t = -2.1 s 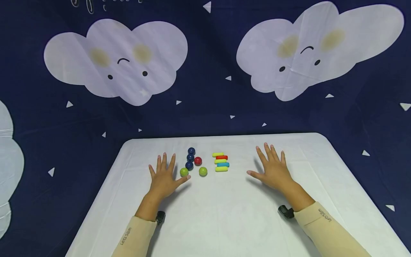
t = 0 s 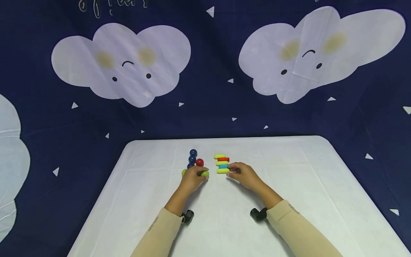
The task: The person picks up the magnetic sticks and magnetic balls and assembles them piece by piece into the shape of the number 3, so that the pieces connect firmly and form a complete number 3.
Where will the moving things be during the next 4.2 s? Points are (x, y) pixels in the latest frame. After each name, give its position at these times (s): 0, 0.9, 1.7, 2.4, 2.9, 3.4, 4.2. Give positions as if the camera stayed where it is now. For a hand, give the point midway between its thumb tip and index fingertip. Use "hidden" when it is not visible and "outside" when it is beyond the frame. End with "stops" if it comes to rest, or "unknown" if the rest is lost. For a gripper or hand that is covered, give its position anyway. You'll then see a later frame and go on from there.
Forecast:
green magnetic ball: (205, 174) (204, 181) (205, 190) (207, 194) stops
yellow magnetic stick: (223, 171) (222, 171) (221, 189) (218, 194) stops
left hand: (208, 174) (207, 181) (207, 190) (209, 193) stops
right hand: (228, 171) (227, 173) (226, 190) (224, 195) (224, 194) (224, 191) (212, 171)

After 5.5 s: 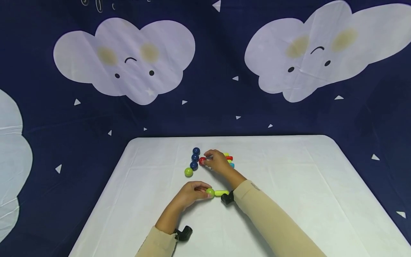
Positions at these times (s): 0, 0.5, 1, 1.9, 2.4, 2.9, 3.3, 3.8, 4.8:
red magnetic ball: (202, 161) (203, 163) (210, 169) (231, 186) (233, 191) stops
right hand: (204, 159) (204, 162) (210, 169) (233, 185) (235, 190) (234, 192) (234, 193) (234, 192) (237, 168)

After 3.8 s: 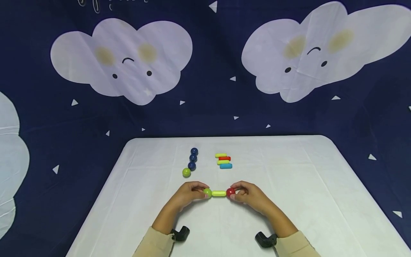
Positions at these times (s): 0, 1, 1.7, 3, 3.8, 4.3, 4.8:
light blue magnetic stick: (225, 166) (225, 166) (226, 166) (232, 171) (232, 181) (231, 182) (231, 185)
right hand: (232, 192) (235, 168) (232, 165) (237, 169) (233, 176) (232, 180) (232, 184)

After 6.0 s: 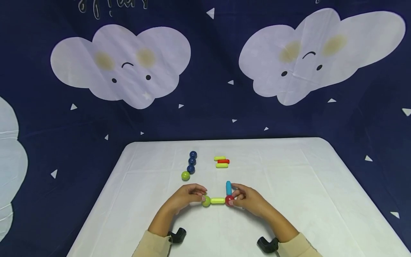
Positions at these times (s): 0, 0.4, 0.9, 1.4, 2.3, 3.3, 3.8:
green magnetic ball: (186, 176) (186, 176) (185, 175) (186, 176) (197, 184) (211, 181) (217, 178)
left hand: (206, 195) (195, 185) (184, 176) (186, 175) (198, 183) (212, 180) (217, 177)

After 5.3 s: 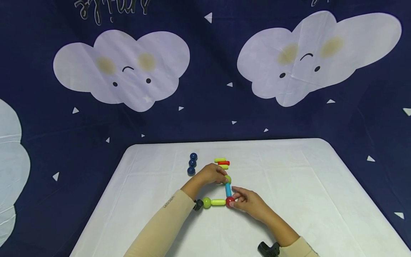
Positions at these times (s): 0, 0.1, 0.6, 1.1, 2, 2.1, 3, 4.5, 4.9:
right hand: (232, 195) (232, 195) (232, 196) (232, 195) (232, 195) (232, 195) (236, 182) (228, 165) (227, 165)

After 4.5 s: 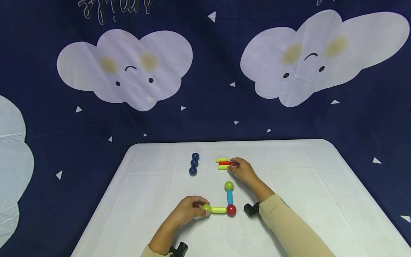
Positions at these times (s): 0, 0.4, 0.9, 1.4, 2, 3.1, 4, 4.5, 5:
yellow magnetic stick: (224, 167) (224, 167) (224, 167) (228, 169) (230, 173) (227, 175) (228, 178) stops
left hand: (210, 210) (210, 210) (209, 210) (209, 210) (209, 210) (209, 210) (208, 214) (209, 215) (199, 197)
right hand: (230, 165) (229, 165) (230, 167) (233, 170) (233, 168) (229, 176) (230, 178) stops

